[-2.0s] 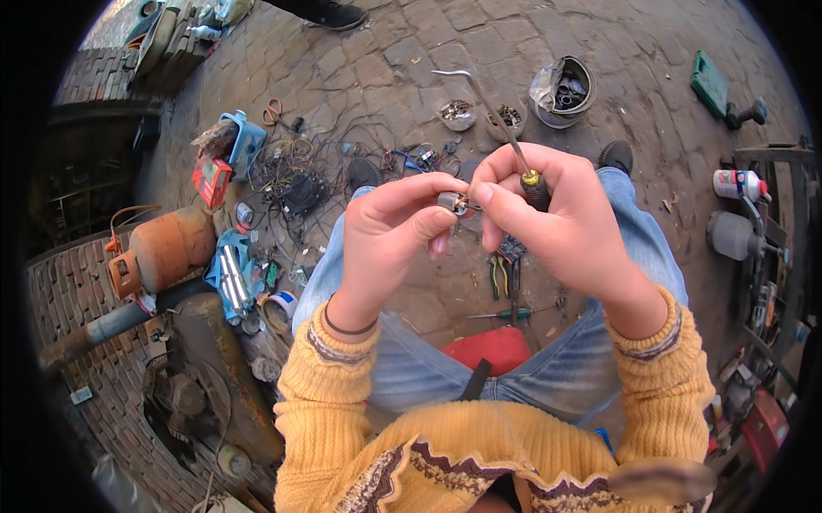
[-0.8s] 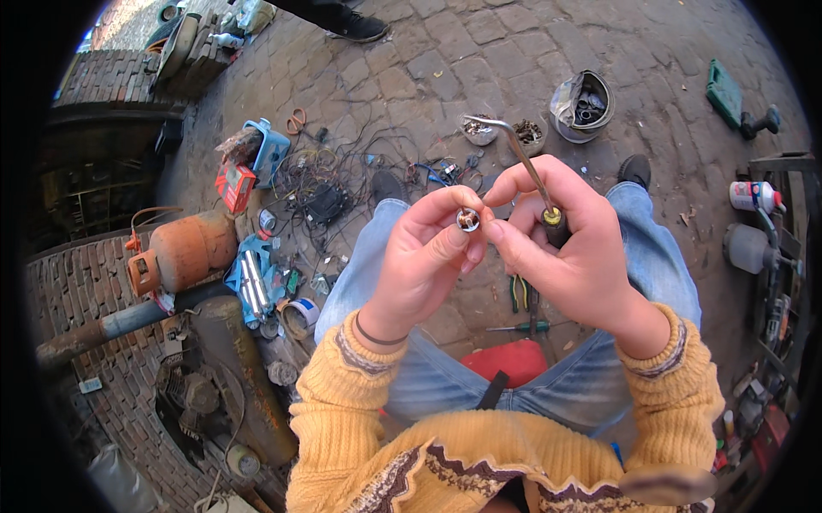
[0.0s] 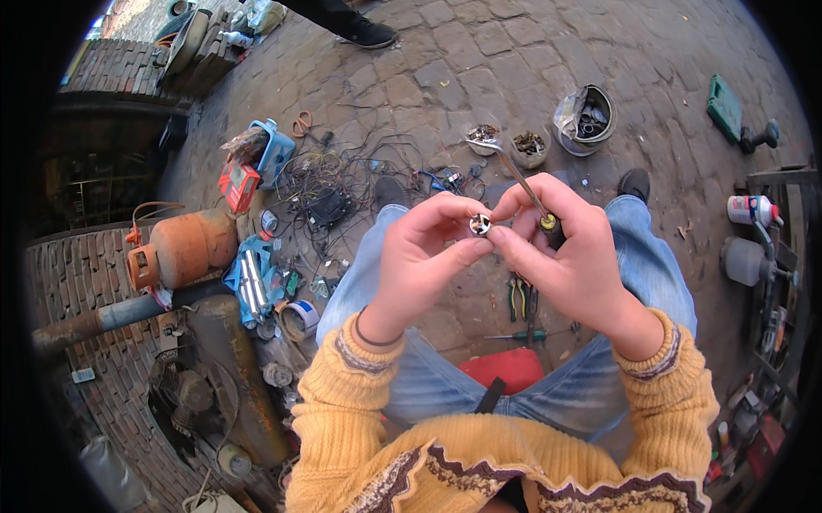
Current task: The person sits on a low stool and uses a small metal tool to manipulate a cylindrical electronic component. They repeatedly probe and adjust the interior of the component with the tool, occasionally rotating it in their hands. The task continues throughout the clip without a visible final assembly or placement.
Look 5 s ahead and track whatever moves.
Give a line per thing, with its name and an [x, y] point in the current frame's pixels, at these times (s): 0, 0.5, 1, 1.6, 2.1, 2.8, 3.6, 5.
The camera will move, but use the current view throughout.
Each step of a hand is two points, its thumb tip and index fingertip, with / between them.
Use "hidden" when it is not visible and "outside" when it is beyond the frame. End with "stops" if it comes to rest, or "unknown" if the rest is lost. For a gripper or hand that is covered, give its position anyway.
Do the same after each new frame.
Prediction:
bent-tip screwdriver with black and yellow handle: [533, 198] [501, 219] [496, 232] [496, 232] [496, 228] [501, 222] [506, 232] [498, 243]
small cylindrical metal motor part: [480, 224] [428, 205] [428, 207] [431, 206] [429, 201] [441, 197] [423, 212] [413, 207]
left hand: [485, 250]/[483, 214] [446, 212]/[426, 193] [445, 213]/[422, 194] [441, 214]/[429, 198] [443, 207]/[425, 192] [451, 205]/[429, 193] [448, 234]/[422, 198] [407, 227]/[419, 177]
right hand: [496, 233]/[506, 212] [504, 235]/[520, 239] [501, 244]/[524, 246] [498, 245]/[527, 249] [500, 234]/[530, 241] [497, 232]/[527, 240] [503, 243]/[521, 255] [504, 261]/[502, 251]

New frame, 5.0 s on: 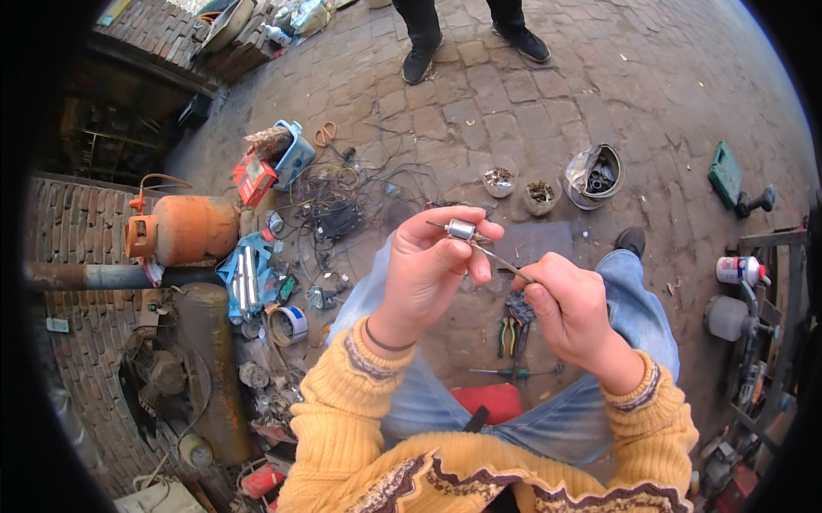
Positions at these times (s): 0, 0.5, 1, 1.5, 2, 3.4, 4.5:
bent-tip screwdriver with black and yellow handle: [520, 273] [525, 271] [523, 266] [530, 267] [528, 267] [533, 177] [507, 220]
small cylindrical metal motor part: [461, 230] [467, 232] [477, 231] [489, 236] [495, 240] [447, 168] [430, 188]
left hand: [454, 246]/[470, 205] [461, 252]/[474, 208] [478, 247]/[482, 211] [492, 253]/[492, 222] [499, 260]/[495, 233] [469, 177]/[459, 141] [438, 182]/[436, 151]
right hand: [523, 289]/[523, 280] [530, 288]/[522, 278] [531, 274]/[515, 286] [531, 280]/[514, 294] [531, 277]/[512, 289] [537, 196]/[510, 216] [516, 231]/[508, 240]

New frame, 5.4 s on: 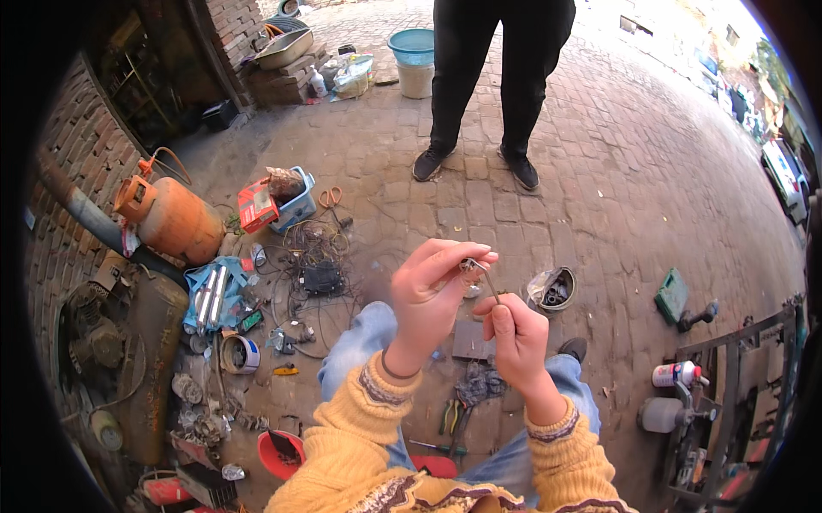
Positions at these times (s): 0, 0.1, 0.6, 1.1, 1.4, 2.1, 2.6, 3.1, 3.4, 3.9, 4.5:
left hand: [480, 264]/[482, 246] [475, 260]/[478, 242] [466, 259]/[475, 241] [458, 257]/[472, 241] [473, 264]/[472, 247] [475, 266]/[477, 245] [465, 258]/[472, 241] [478, 266]/[478, 245] [475, 262]/[475, 244] [464, 258]/[469, 240] [473, 262]/[475, 242]

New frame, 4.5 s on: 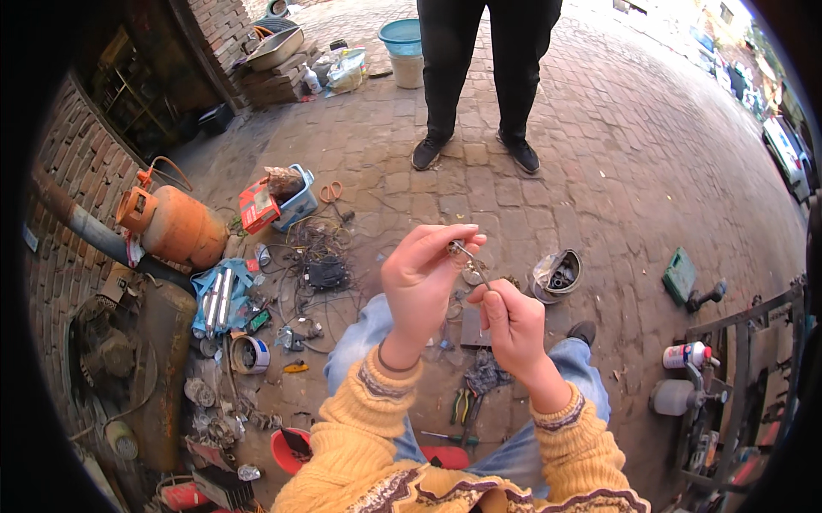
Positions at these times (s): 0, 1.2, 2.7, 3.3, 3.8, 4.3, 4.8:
bent-tip screwdriver with black and yellow handle: [485, 283] [488, 284] [502, 284] [555, 278] [546, 271] [548, 266] [535, 271]
small cylindrical metal motor part: [455, 246] [455, 248] [464, 251] [480, 254] [508, 270] [519, 273] [512, 269]
left hand: [470, 249]/[471, 228] [469, 247]/[469, 229] [468, 257]/[471, 231] [486, 263]/[484, 239] [494, 277]/[506, 249] [508, 276]/[521, 251] [503, 281]/[511, 258]
right hand: [487, 292]/[475, 302] [489, 291]/[481, 298] [504, 288]/[495, 300] [518, 286]/[516, 277] [507, 275]/[516, 273] [519, 276]/[523, 274] [518, 282]/[524, 283]

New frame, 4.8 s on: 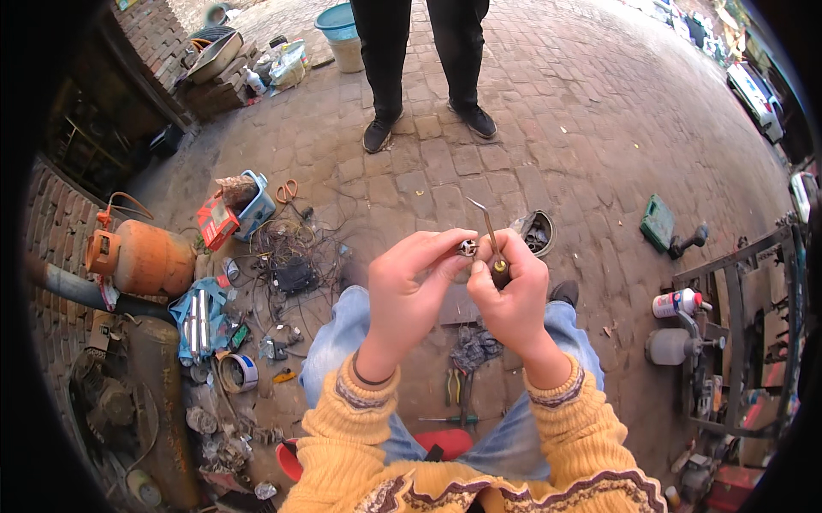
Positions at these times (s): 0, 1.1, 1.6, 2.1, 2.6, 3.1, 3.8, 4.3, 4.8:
bent-tip screwdriver with black and yellow handle: [495, 245] [487, 259] [483, 246] [496, 240] [485, 255] [475, 252] [460, 272] [476, 273] [475, 276]
small cylindrical metal motor part: [467, 248] [462, 243] [456, 238] [444, 228] [457, 243] [457, 242] [443, 271] [449, 271] [456, 275]
left hand: [460, 262]/[465, 235] [463, 258]/[464, 235] [441, 242]/[457, 230] [432, 239]/[449, 222] [459, 256]/[457, 233] [458, 254]/[462, 238] [437, 273]/[450, 268] [450, 276]/[452, 266] [459, 282]/[459, 265]
right hand: [477, 260]/[484, 261] [476, 255]/[483, 245] [464, 262]/[470, 245] [457, 255]/[468, 232] [468, 252]/[478, 238] [458, 259]/[472, 242] [453, 281]/[458, 277] [463, 278]/[467, 269] [469, 277]/[477, 273]

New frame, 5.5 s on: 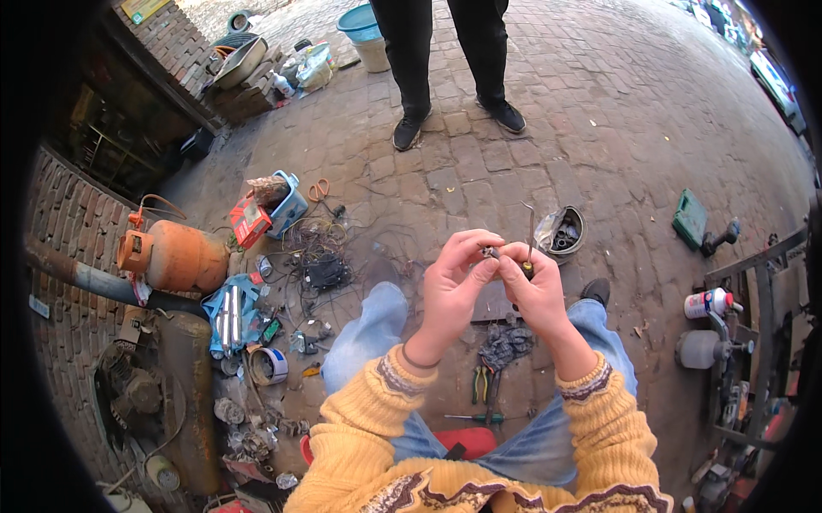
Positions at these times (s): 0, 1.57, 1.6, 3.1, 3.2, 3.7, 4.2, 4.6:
bent-tip screwdriver with black and yellow handle: [530, 249] [529, 259] [528, 259] [533, 261] [531, 261] [513, 274] [522, 276] [536, 260]
small cylindrical metal motor part: [488, 251] [487, 263] [487, 262] [498, 271] stops
left hand: [496, 266]/[495, 241] [484, 271]/[474, 266] [483, 271]/[474, 266] [480, 274]/[486, 263] [479, 272]/[485, 260] [480, 276]/[484, 263] [478, 276]/[482, 265] [473, 272]/[478, 262]
right hand: [498, 260]/[492, 264] [491, 279]/[484, 255] [489, 279]/[483, 255] [495, 283]/[503, 263] stops

